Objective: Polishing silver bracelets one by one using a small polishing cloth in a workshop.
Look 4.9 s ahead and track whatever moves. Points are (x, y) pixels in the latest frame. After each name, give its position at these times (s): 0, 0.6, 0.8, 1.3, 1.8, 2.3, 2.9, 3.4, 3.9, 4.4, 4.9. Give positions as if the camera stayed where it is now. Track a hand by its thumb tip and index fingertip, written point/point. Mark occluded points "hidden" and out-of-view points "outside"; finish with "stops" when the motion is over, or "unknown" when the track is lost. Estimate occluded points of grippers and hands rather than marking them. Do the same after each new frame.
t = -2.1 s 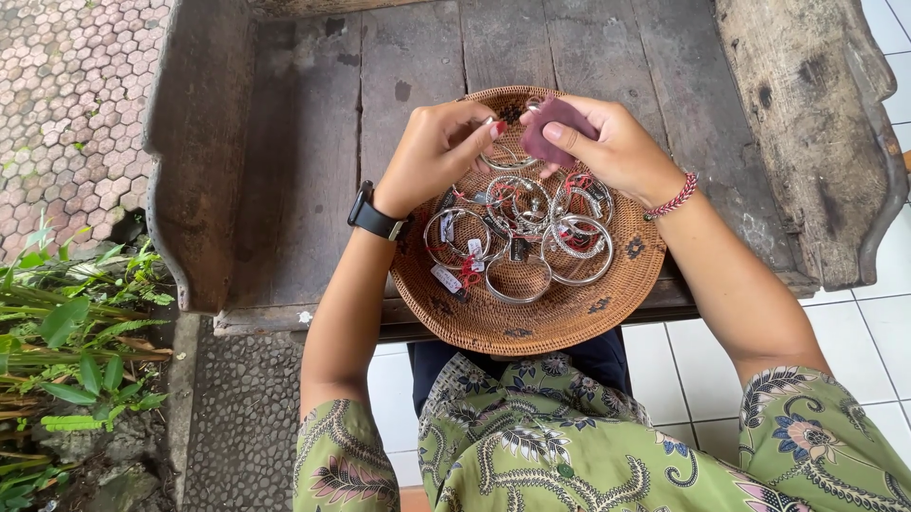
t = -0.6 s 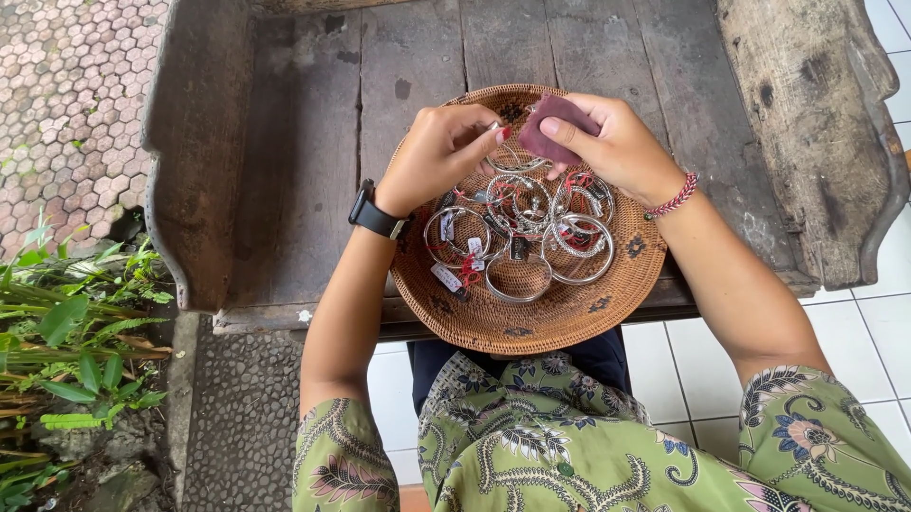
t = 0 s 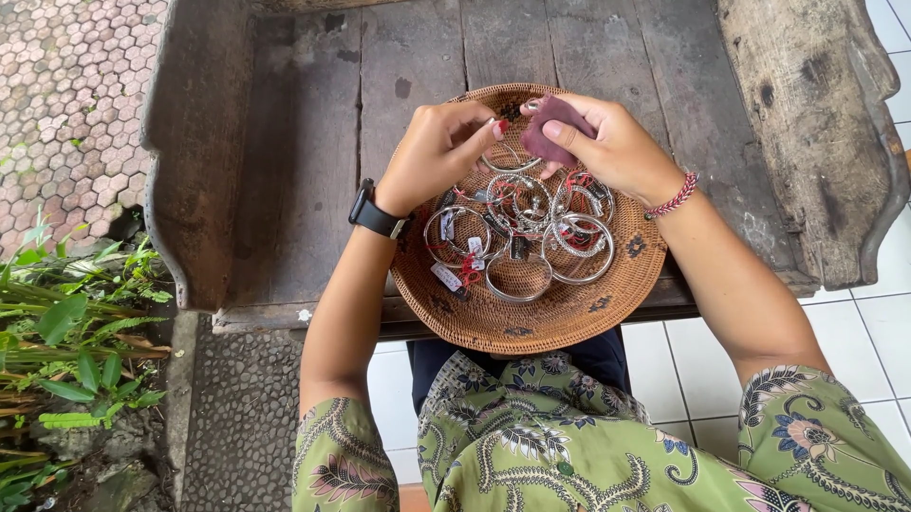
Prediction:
maroon polishing cloth: (555, 131) (550, 133) (545, 147) (549, 138) (548, 141) (549, 142) (553, 141) (550, 136) (551, 143) (550, 142) (550, 135)
left hand: (501, 125)/(494, 147) (496, 127)/(502, 135) (495, 122)/(500, 130) (503, 136)/(510, 142) (502, 134)/(509, 139) (497, 126)/(504, 129) (498, 124)/(503, 128) (503, 138)/(512, 139) (492, 125)/(498, 126) (492, 125)/(498, 130) (499, 136)/(506, 137)
right hand: (542, 128)/(525, 116) (541, 132)/(526, 128) (538, 140)/(527, 118) (536, 133)/(529, 142) (530, 134)/(532, 146) (535, 133)/(533, 129) (534, 131)/(530, 131) (537, 129)/(540, 162) (537, 135)/(527, 125) (534, 133)/(526, 124) (535, 126)/(536, 153)

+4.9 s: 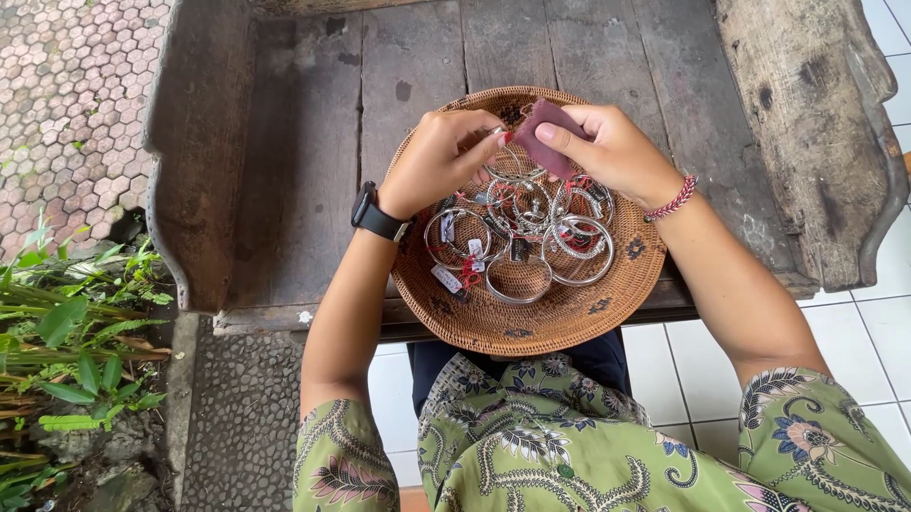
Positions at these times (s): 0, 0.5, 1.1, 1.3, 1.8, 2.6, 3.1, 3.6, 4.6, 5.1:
left hand: (498, 138)/(506, 139) (492, 126)/(500, 129) (490, 122)/(498, 125) (493, 126)/(501, 130) (492, 127)/(500, 130) (512, 151)/(511, 160) (500, 139)/(506, 146) (500, 139)/(506, 147) (497, 140)/(504, 144) (506, 148)/(507, 152)
right hand: (535, 128)/(536, 154) (536, 142)/(528, 120) (532, 145)/(521, 112) (536, 133)/(527, 126) (531, 140)/(524, 125) (537, 135)/(536, 154) (532, 139)/(532, 144) (533, 130)/(537, 146) (533, 130)/(529, 136) (536, 134)/(543, 157)

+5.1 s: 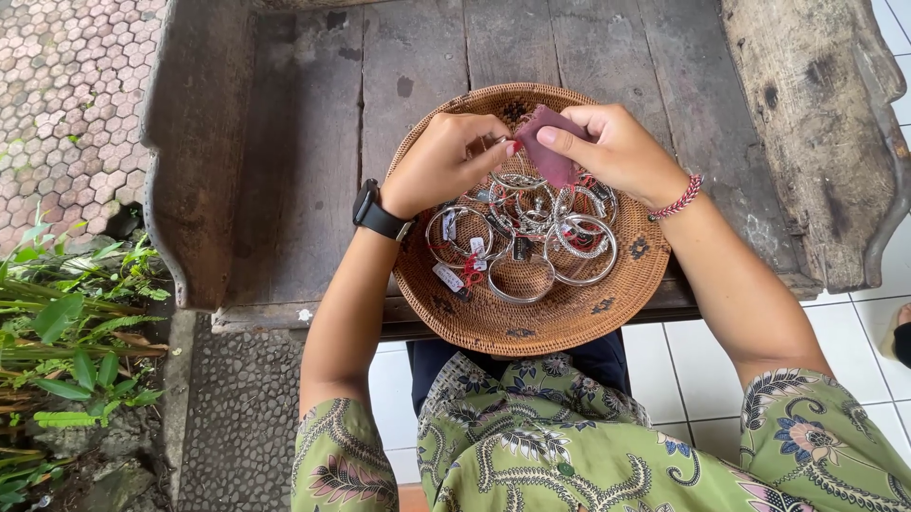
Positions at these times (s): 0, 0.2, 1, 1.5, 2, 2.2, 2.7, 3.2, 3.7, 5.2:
maroon polishing cloth: (551, 144) (555, 144) (554, 136) (549, 137) (555, 124) (557, 122) (556, 129) (560, 135) (559, 134) (551, 146)
wide silver cuff bracelet: (520, 159) (515, 152) (517, 149) (520, 157) (518, 130) (519, 136) (520, 138) (517, 136) (512, 135) (528, 144)
left hand: (511, 146)/(512, 151) (503, 138)/(506, 146) (504, 133)/(510, 140) (512, 146)/(517, 146) (528, 179)/(527, 81) (525, 172)/(530, 93) (532, 178)/(511, 113) (532, 172)/(509, 110) (529, 171)/(505, 107) (523, 176)/(493, 179)
right hand: (542, 132)/(548, 155) (541, 130)/(538, 145) (545, 123)/(549, 150) (544, 123)/(552, 161) (556, 114)/(537, 107) (557, 110)/(544, 122) (557, 117)/(538, 108) (549, 135)/(535, 110) (556, 132)/(539, 83) (542, 155)/(539, 105)

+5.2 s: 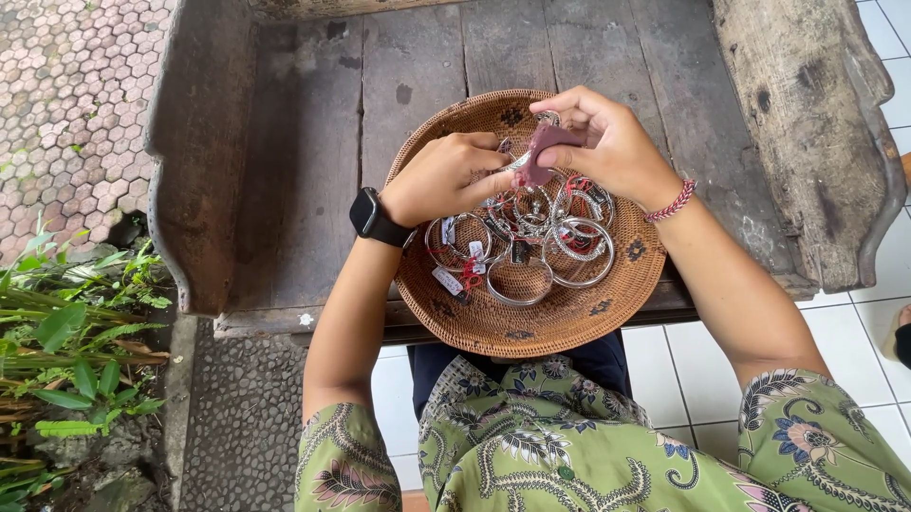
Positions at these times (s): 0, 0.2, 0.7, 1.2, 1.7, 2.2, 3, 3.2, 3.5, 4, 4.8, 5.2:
maroon polishing cloth: (547, 152) (556, 131) (542, 159) (555, 127) (551, 139) (551, 139) (551, 121) (551, 121) (552, 122) (553, 123) (543, 186) (541, 203)
wide silver cuff bracelet: (524, 151) (526, 150) (522, 149) (528, 157) (521, 159) (521, 159) (507, 132) (504, 96) (505, 105) (508, 122) (513, 183) (513, 187)
left hand: (519, 182)/(490, 184) (521, 181)/(476, 188) (519, 182)/(483, 184) (524, 188)/(480, 184) (524, 188)/(486, 184) (523, 188)/(487, 182) (524, 155)/(484, 153) (509, 111)/(475, 111) unknown
right hand: (537, 161)/(534, 112) (557, 133)/(541, 117) (533, 167)/(531, 112) (563, 119)/(539, 122) (549, 144)/(535, 109) (553, 140)/(539, 109) (540, 125)/(535, 80) unknown

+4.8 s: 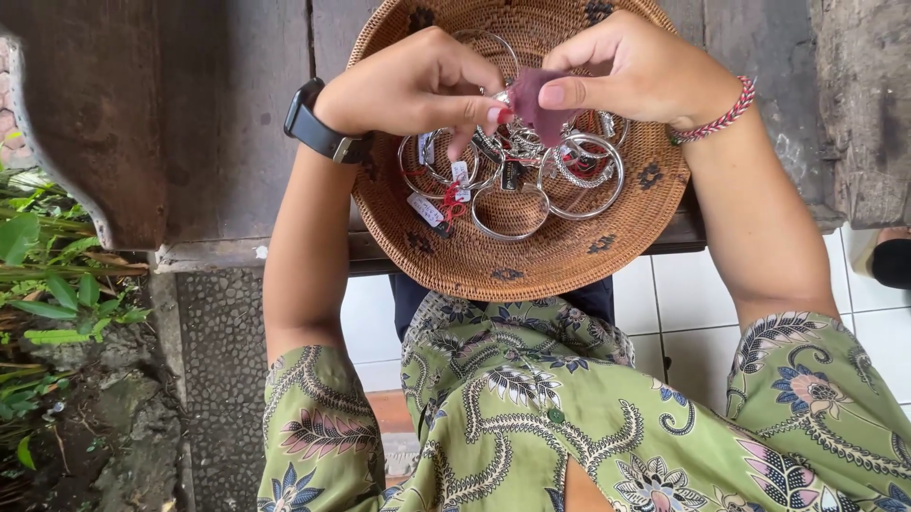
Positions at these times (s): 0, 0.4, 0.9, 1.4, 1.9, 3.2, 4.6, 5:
maroon polishing cloth: (544, 104) (541, 126) (546, 126) (541, 116) (543, 103) (564, 76) (575, 62) (568, 66)
wide silver cuff bracelet: (504, 101) (504, 107) (500, 122) (497, 117) (499, 98) (518, 62) (498, 41) (507, 59)
left hand: (507, 116)/(489, 134) (501, 143)/(484, 157) (504, 150)/(480, 154) (510, 147)/(482, 153) (514, 128)/(493, 139) (508, 82)/(512, 92) (495, 63)/(503, 91) (506, 81)/(477, 104)
right hand: (543, 96)/(538, 115) (532, 129)/(559, 135) (542, 130)/(538, 134) (537, 113)/(552, 128) (532, 104)/(542, 115) (553, 70)/(527, 69) (576, 37)/(551, 58) (559, 52)/(539, 55)

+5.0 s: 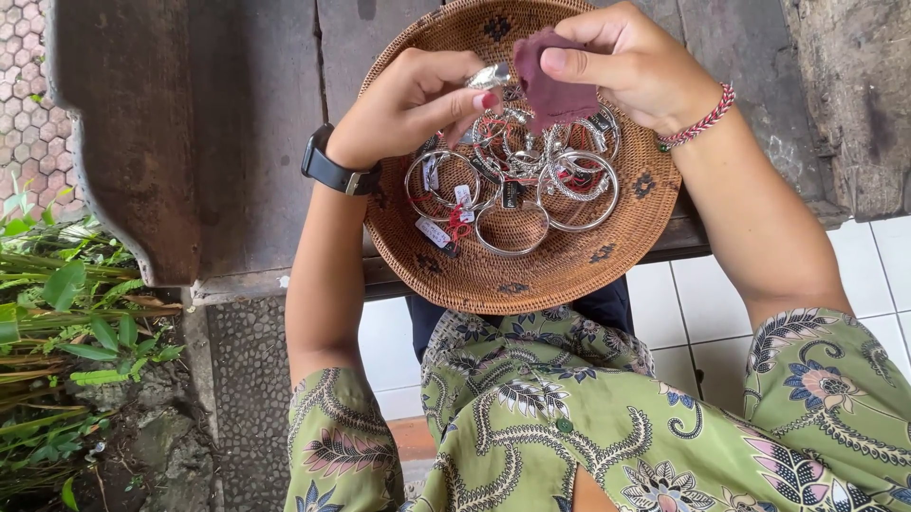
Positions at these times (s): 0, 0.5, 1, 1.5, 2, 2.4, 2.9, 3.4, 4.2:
maroon polishing cloth: (554, 80) (547, 89) (545, 96) (555, 34) (519, 103) (524, 112) stops
wide silver cuff bracelet: (494, 77) (493, 84) (490, 84) (491, 97) (493, 100) (494, 108) stops
left hand: (494, 97)/(470, 120) (494, 106)/(479, 125) (487, 100)/(488, 117) (494, 106)/(472, 127) (499, 114)/(486, 139) (502, 129)/(492, 143) stops
right hand: (543, 67)/(527, 70) (534, 79)/(536, 90) (533, 99)/(539, 101) (558, 35)/(537, 31) (514, 111)/(513, 95) (522, 106)/(535, 110) (523, 119)/(533, 119) (525, 118)/(511, 111) (522, 133)/(515, 118)

